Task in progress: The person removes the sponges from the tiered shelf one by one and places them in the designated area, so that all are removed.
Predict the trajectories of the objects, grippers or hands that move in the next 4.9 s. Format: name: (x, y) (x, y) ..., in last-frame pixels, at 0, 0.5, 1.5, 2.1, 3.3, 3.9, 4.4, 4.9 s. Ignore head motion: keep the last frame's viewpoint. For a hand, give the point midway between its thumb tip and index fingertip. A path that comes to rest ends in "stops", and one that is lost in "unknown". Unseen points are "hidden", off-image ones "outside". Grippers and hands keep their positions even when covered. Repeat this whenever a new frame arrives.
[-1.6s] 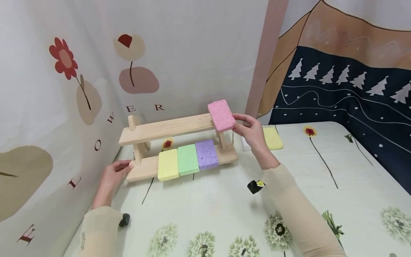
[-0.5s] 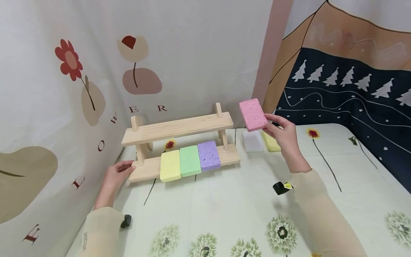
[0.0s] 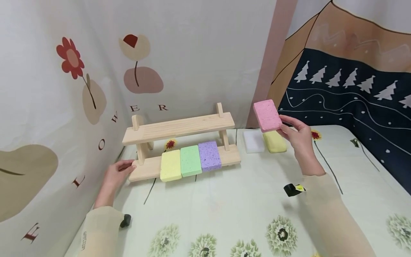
pink sponge: (267, 116) (277, 117) (294, 121) (299, 127) (296, 138) stops
right hand: (275, 119) (286, 121) (304, 126) (307, 131) (306, 142) (307, 142) (309, 140) (308, 134)

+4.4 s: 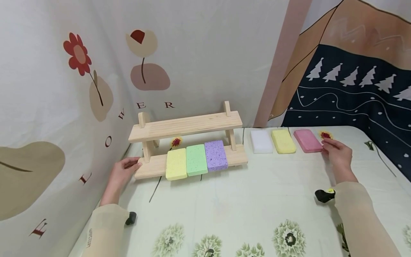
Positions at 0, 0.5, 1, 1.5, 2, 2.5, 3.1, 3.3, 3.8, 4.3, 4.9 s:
right hand: (320, 141) (319, 135) (313, 134) (306, 135) (294, 138) (281, 141) (261, 144) (254, 145) (240, 150) (230, 155) (221, 158)

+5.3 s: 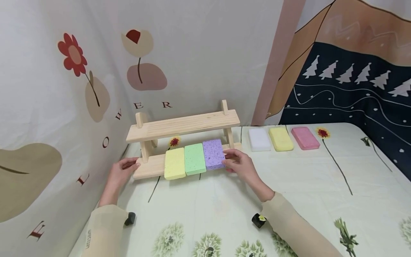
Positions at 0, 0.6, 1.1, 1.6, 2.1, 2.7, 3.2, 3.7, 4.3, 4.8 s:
purple sponge: (214, 154) (218, 155) (224, 155) (228, 158) (236, 160) (247, 157) (254, 156) (260, 157) (265, 161) (265, 163)
right hand: (218, 157) (222, 158) (230, 159) (235, 162) (244, 164) (255, 162) (261, 161) (267, 162) (271, 164) (272, 167)

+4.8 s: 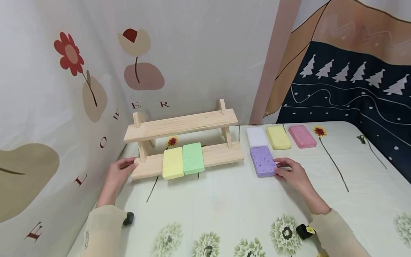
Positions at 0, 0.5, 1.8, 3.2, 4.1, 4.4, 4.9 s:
green sponge: (193, 158) (193, 158) (193, 158) (193, 158) (192, 159) (196, 160) (208, 157)
right hand: (270, 165) (271, 164) (256, 153) (203, 163) (196, 162) (202, 163) (216, 161)

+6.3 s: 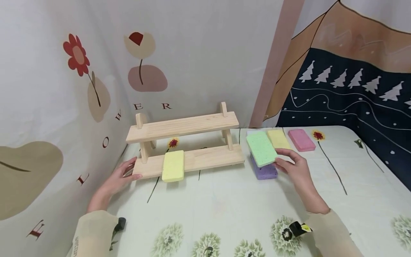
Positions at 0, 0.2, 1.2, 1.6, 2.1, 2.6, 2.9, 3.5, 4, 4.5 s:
green sponge: (262, 148) (271, 150) (295, 159) (293, 163) stops
right hand: (270, 154) (278, 155) (301, 165) (299, 168) (301, 170) (300, 171) (299, 172) (302, 167) (295, 166) (280, 164)

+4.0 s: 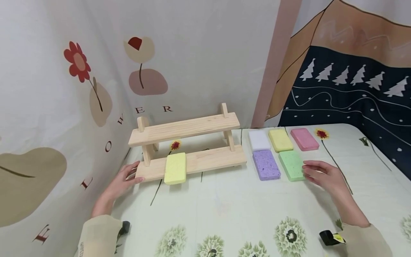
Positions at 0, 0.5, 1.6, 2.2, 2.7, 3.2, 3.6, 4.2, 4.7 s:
yellow sponge: (175, 168) (175, 168) (175, 168) (175, 168) (181, 168) (203, 166) (228, 159) (270, 153) (304, 151)
right hand: (297, 166) (282, 164) (198, 169) (177, 170) (184, 171) (209, 167) (235, 161) (278, 153) (311, 152)

